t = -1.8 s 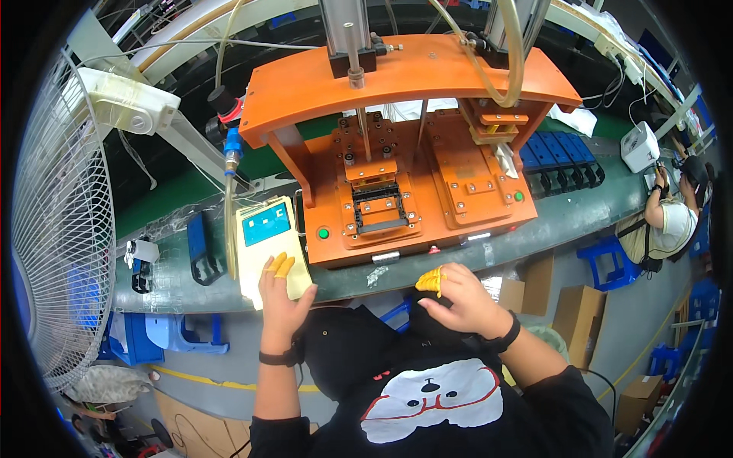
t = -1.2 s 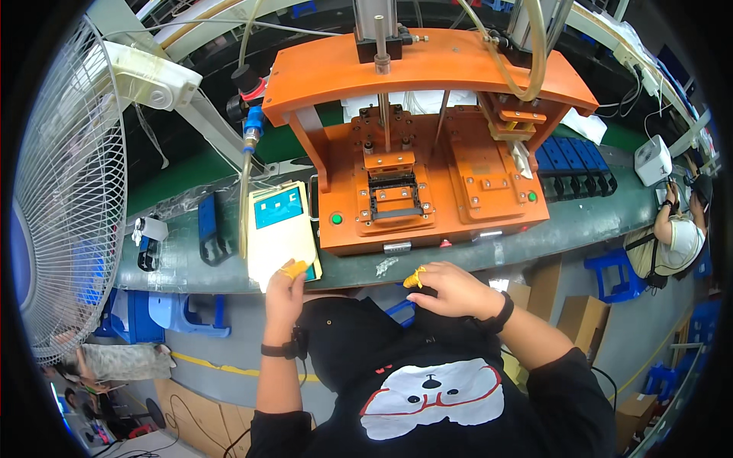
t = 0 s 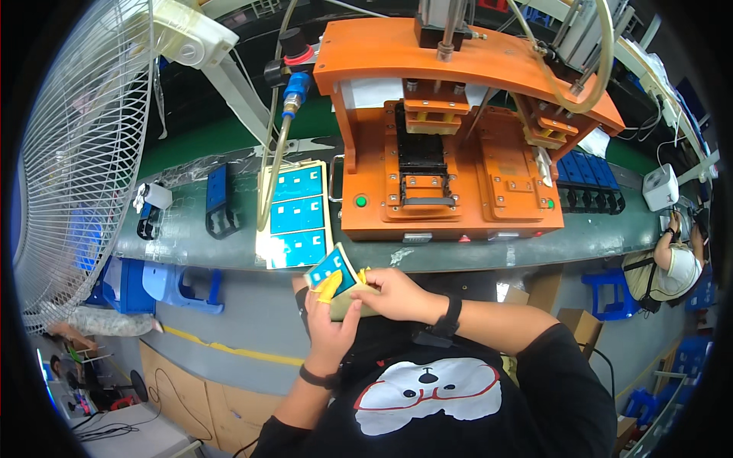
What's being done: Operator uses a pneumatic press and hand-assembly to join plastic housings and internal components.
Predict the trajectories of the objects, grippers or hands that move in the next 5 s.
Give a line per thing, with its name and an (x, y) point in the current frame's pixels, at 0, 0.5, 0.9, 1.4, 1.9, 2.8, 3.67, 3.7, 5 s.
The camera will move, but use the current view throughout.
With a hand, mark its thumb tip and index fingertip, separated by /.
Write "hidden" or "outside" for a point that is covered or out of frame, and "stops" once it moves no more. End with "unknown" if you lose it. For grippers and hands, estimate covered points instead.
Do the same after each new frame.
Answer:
yellow backing sheet: (347, 295) (465, 259) (522, 384) hidden hidden hidden hidden hidden hidden
blue adhesive film: (330, 273) (331, 263) (394, 278) (408, 259) (388, 209) (398, 148) (418, 150) stops
black plastic phone housing: (421, 161) (421, 161) (421, 161) (421, 161) (473, 169) (639, 257) (617, 191) stops
left hand: (359, 305)/(341, 282) (282, 266)/(291, 249) (350, 266)/(351, 256) (373, 262)/(374, 252) (354, 177)/(359, 164) (365, 133)/(361, 113) (340, 194)/(328, 167) (340, 194)/(328, 166) (340, 199)/(340, 177)
right hand: (356, 296)/(356, 293) (495, 276)/(490, 269) (516, 399)/(518, 398) (483, 251)/(495, 228) (516, 206)/(519, 192) (628, 287)/(627, 282) (619, 221)/(616, 226) (620, 221)/(616, 226) (535, 111)/(527, 110)

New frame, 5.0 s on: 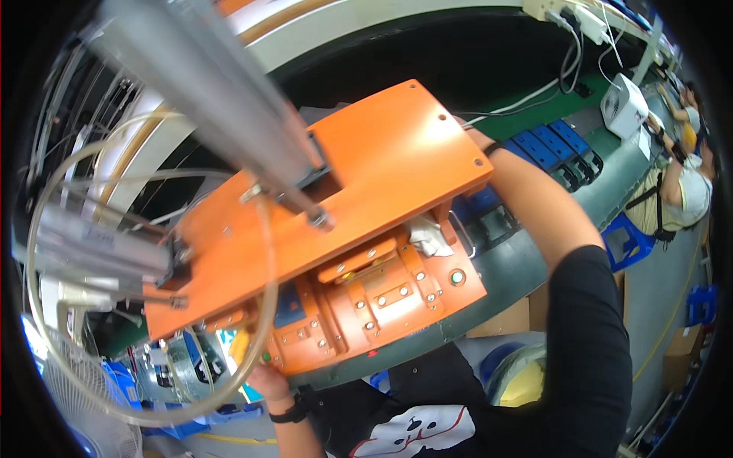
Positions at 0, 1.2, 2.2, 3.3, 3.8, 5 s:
black plastic phone housing: hidden (330, 318) (301, 291) (314, 302) (314, 302) (293, 307)
blue adhesive film: (253, 391) (253, 391) (253, 391) (253, 391) (255, 386) (262, 429)
left hand: (249, 363)/(246, 339) (272, 347)/(264, 329) (269, 359)/(260, 343) (293, 383)/(269, 374) (264, 379)/(256, 375) (261, 425)/(251, 415)
right hand: (417, 137)/(411, 138) (339, 412)/(338, 412) (308, 370)/(287, 336) (307, 398)/(298, 379) (303, 398)/(289, 376) (309, 364)/(294, 353)

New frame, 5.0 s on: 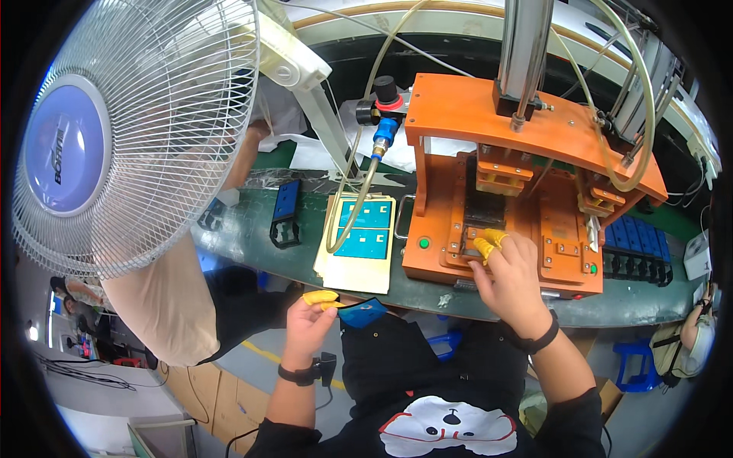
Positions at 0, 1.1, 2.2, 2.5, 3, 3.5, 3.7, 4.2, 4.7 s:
black plastic phone housing: (484, 215) (608, 322) (621, 323) (607, 330) (597, 294) (605, 290) stops
blue adhesive film: (363, 313) (468, 250) (465, 195) (485, 196) (482, 203) stops
left hand: (332, 313)/(330, 297) (437, 219)/(443, 208) (438, 173)/(440, 156) (451, 199)/(448, 178) (438, 236)/(442, 217) (463, 249)/(457, 224) (463, 253)/(457, 229) (462, 249)/(460, 223) (466, 246)/(469, 223)
right hand: (480, 267)/(484, 247) (636, 360)/(633, 345) (618, 369)/(615, 359) (621, 362)/(617, 356) (623, 295)/(619, 303) (603, 212)/(605, 203) (600, 216)/(600, 207) (626, 226)/(627, 223) (687, 363)/(686, 341)

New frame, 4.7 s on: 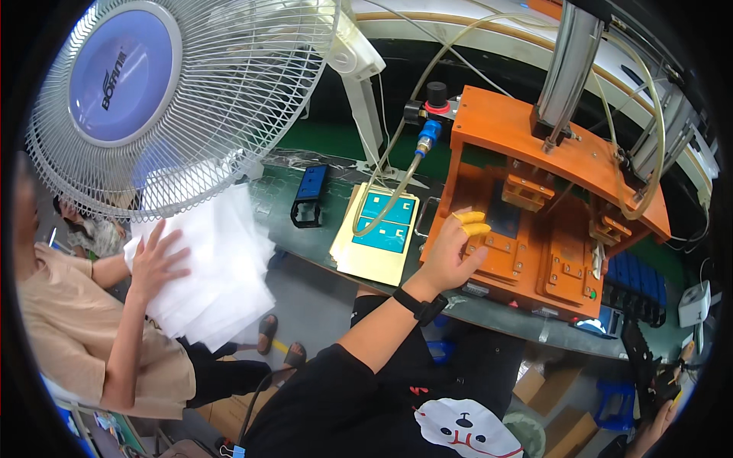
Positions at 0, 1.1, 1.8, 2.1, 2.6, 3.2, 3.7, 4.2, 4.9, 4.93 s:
black plastic phone housing: (645, 364) (503, 221) (504, 233) (504, 233) (504, 233) (504, 233) (506, 228) (583, 328) (623, 371) (623, 372)
blue adhesive film: (380, 235) (380, 235) (380, 235) (380, 235) (380, 235) (323, 192) (355, 297) (496, 262) (497, 209) (499, 210)
left hand: (484, 251)/(489, 231) (461, 235)/(471, 222) (443, 275)/(446, 250) (426, 267)/(427, 244) (401, 257)/(397, 237) (296, 183)/(294, 179) (334, 283)/(335, 272) (480, 228)/(485, 212) (480, 183)/(488, 162) (480, 184)/(488, 163)
right hand: (667, 403)/(669, 382) (497, 271)/(505, 246) (450, 342)/(458, 327) (420, 334)/(427, 323) (395, 314)/(401, 301) (392, 318)/(395, 296) (506, 274)/(514, 256) (621, 350)/(619, 337) (613, 416)/(614, 408) (613, 416)/(614, 408)

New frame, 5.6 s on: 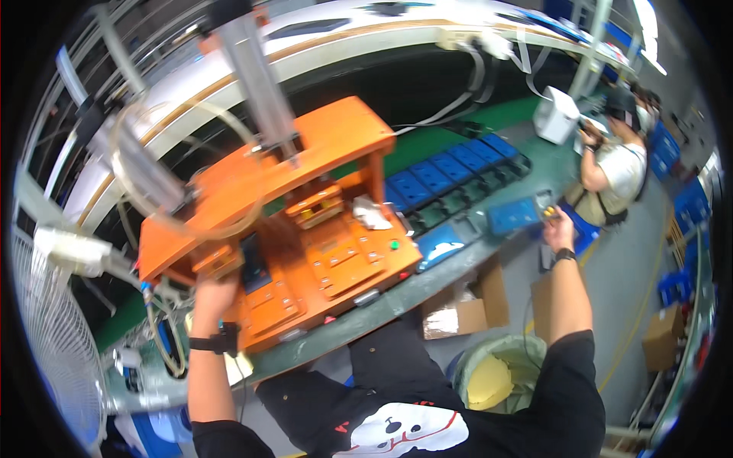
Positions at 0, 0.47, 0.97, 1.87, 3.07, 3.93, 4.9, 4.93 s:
black plastic phone housing: (521, 214) (518, 211) (505, 218) (506, 211) stops
black plastic phone housing: hidden hidden hidden hidden (472, 182) (263, 277) (258, 272) (259, 273)
left hand: (239, 266)/(233, 256) (263, 307)/(247, 293) (247, 317)/(237, 300) (242, 320)/(231, 304) (251, 319)/(241, 301) (242, 304)/(240, 293) (235, 313)/(234, 300) (234, 314)/(233, 302)
right hand: (559, 208)/(554, 211) (548, 199)/(541, 212) (523, 212)/(535, 215) (516, 195)/(530, 184) (495, 188)/(489, 179) (288, 320)/(280, 319) (269, 327)/(263, 289) (268, 325)/(262, 288)

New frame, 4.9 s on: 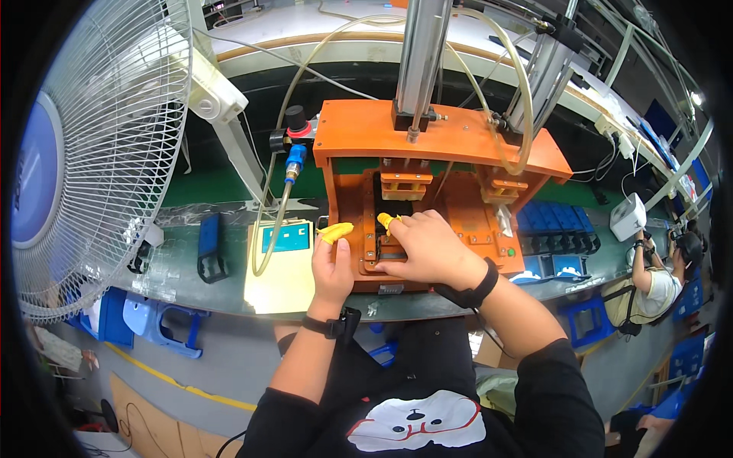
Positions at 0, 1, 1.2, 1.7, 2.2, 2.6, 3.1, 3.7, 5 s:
black plastic phone housing: (393, 218) (396, 228) (396, 228) (396, 228) (396, 228) (396, 228) (396, 228) (396, 228) (491, 267)
blue adhesive film: (285, 238) (285, 238) (285, 239) (299, 300) (315, 329) (342, 319) (353, 315) (421, 325) (366, 279)
yellow backing sheet: (283, 269) (283, 269) (284, 267) (308, 320) (334, 351) (358, 338) (387, 333) (521, 407) hidden
left hand: (344, 244)/(347, 233) (312, 305)/(296, 286) (300, 300)/(292, 291) (342, 356)/(340, 348) (358, 346)/(345, 325) (355, 339)/(346, 324) (337, 333)/(338, 327) (372, 311)/(380, 301) (342, 247)/(347, 226)
right hand: (384, 269)/(394, 233) (402, 345)/(397, 334) (398, 348)/(392, 340) (354, 326)/(347, 329) (360, 338)/(356, 339) (363, 349)/(364, 344) (390, 336)/(391, 335) (512, 417)/(510, 418) (547, 274)/(541, 265)

